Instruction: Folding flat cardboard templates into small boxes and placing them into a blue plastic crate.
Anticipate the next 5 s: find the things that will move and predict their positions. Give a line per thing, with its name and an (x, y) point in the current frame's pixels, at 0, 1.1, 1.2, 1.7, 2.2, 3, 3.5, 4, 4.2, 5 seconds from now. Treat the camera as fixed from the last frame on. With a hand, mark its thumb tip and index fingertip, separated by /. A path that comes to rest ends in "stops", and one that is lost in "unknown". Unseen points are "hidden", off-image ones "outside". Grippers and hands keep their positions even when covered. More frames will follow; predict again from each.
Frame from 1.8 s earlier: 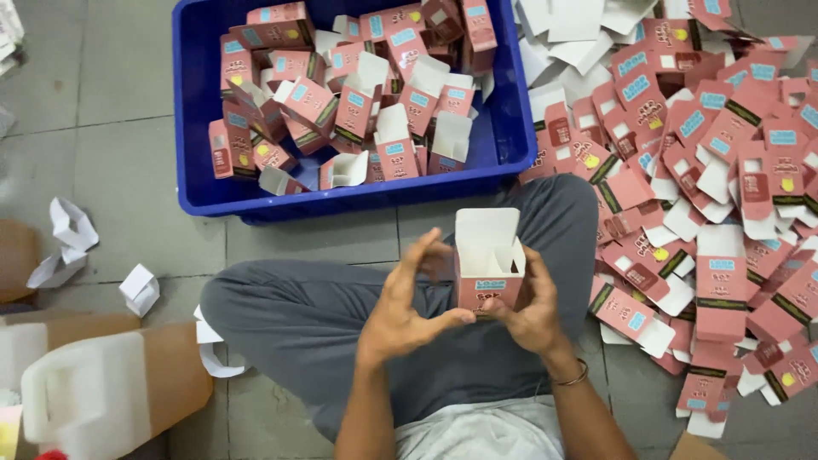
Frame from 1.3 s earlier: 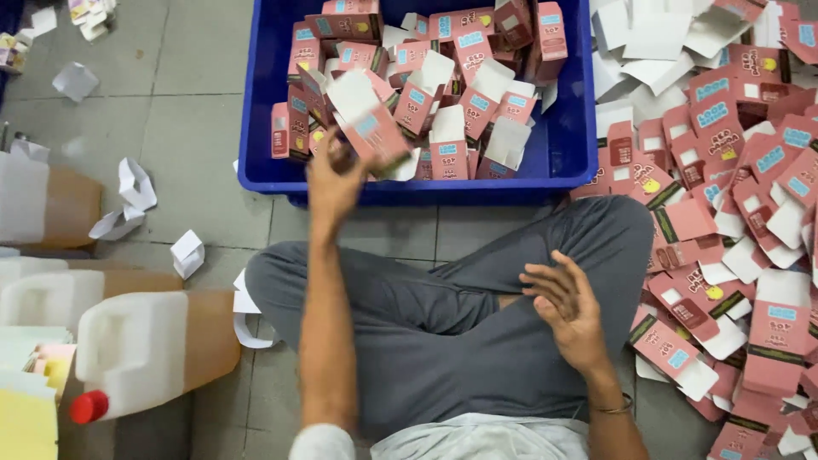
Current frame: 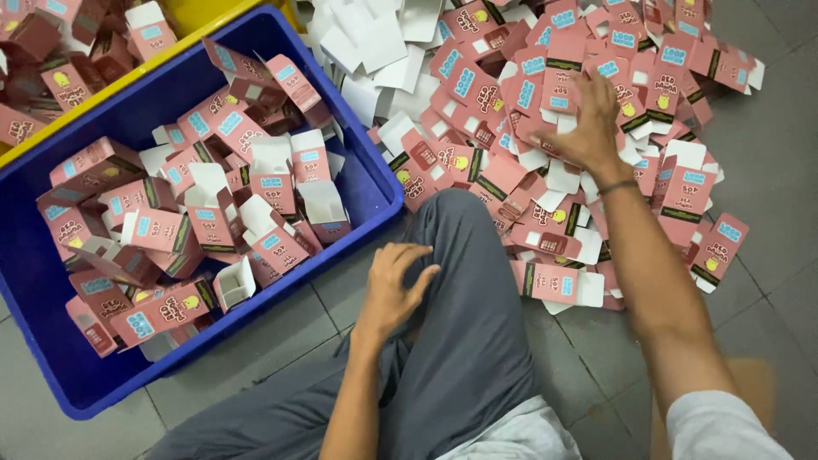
pink cardboard box: (565, 87) (427, 220) (398, 252) (318, 365) (348, 360) (355, 379) (341, 420) (343, 435) (338, 433) (328, 433)
left hand: (437, 271)/(430, 250) (382, 278)/(369, 239) (351, 288)/(354, 250) (293, 424)/(323, 314) (347, 368)/(327, 301) (347, 403)/(297, 337) (315, 416)/(315, 385) (310, 436)/(311, 412) (331, 440)/(308, 413) (316, 400)/(310, 393)
right hand: (526, 134)/(568, 73) (478, 208)/(471, 186) (451, 232)/(441, 211) (364, 331)/(356, 297) (346, 398)/(349, 327) (377, 383)/(368, 324) (364, 406)/(350, 355) (370, 407)/(381, 344) (363, 408)/(368, 342) (355, 412)/(341, 353)

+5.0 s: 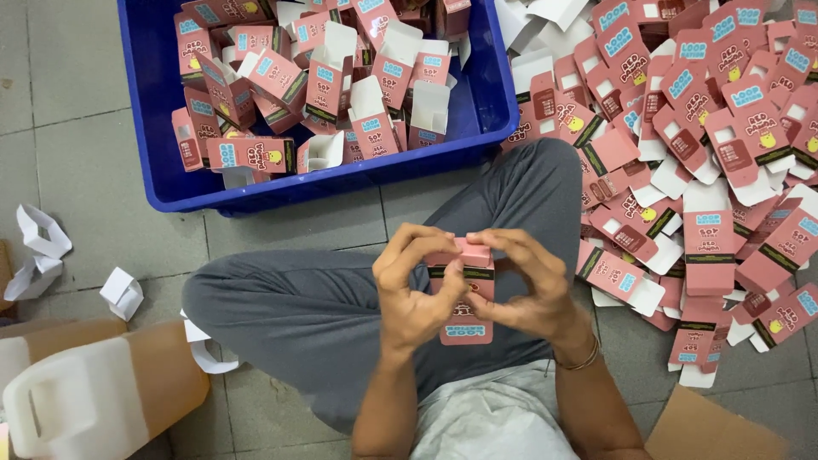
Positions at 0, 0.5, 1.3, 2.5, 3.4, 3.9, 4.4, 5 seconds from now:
pink cardboard box: (463, 289) (474, 300) (505, 285) (546, 228) (547, 217) (549, 218) (548, 215) (559, 215)
white cardboard insert: hidden hidden hidden hidden hidden hidden (550, 14) (568, 5)
left hand: (462, 258)/(461, 249) (482, 270)/(483, 257) (458, 267)/(464, 213) (529, 244)/(522, 217) (517, 250)/(511, 206) (520, 253)/(512, 213) (515, 251)/(510, 211) (507, 243)/(499, 202)
right hand: (464, 295)/(484, 234) (475, 292)/(490, 252) (503, 241)/(503, 199) (606, 107)/(603, 114) outside/(576, 14) outside/(566, 3) outside outside

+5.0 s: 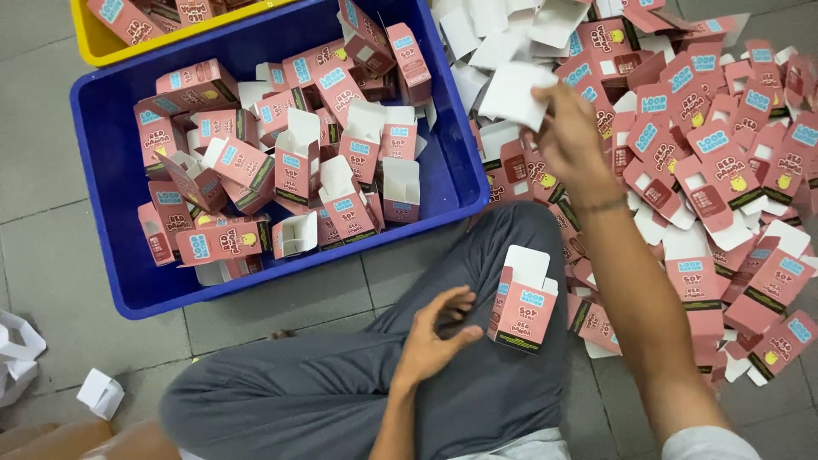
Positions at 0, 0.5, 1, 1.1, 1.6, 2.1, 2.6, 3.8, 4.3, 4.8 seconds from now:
white cardboard insert: (515, 95) (456, 321) (440, 367) (441, 375) (435, 381) (435, 368) (432, 363) (423, 351) (417, 344) (389, 349)
left hand: (481, 337)/(469, 291) (455, 339)/(447, 313) (434, 376)/(424, 351) (433, 378)/(431, 361) (417, 368)/(424, 369) (422, 371)/(431, 365) (440, 410)/(417, 345) (432, 377)/(414, 345) (424, 380)/(390, 323) (386, 388)/(345, 334)
right hand: (543, 90)/(532, 81) (478, 298)/(465, 277) (459, 359)/(453, 302) (458, 357)/(448, 316) (454, 364)/(446, 356) (450, 352)/(447, 333) (455, 338)/(444, 316) (437, 372)/(441, 310) (478, 370)/(506, 288) (515, 314)/(564, 286)

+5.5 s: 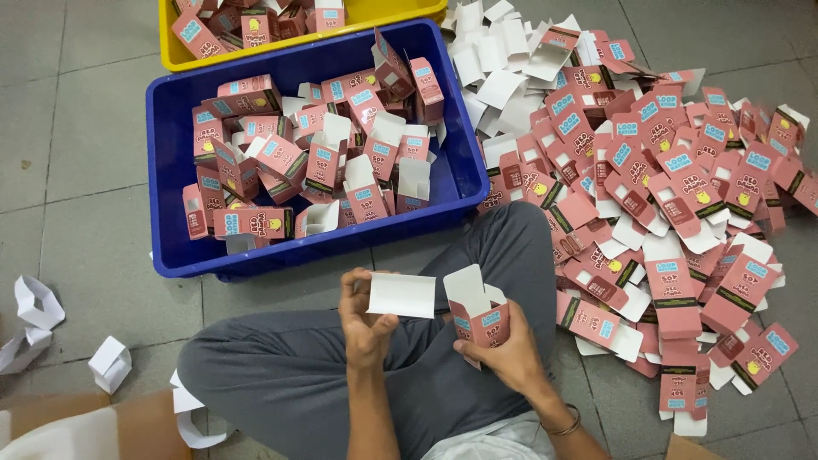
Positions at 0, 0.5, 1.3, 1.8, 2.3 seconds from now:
pink cardboard box: (479, 317) (476, 304) (449, 323) (442, 317) (446, 312)
white cardboard insert: (401, 295) (398, 298) (428, 326) (443, 325) (450, 320)
left hand: (398, 321)/(368, 274) (391, 323)/(365, 276) (452, 356)/(416, 304) (471, 363)/(449, 308) (476, 354)/(453, 304)
right hand: (460, 350)/(487, 304) (476, 321)/(492, 275) (436, 363)/(436, 308) (437, 363)/(437, 299) (431, 353)/(433, 301)

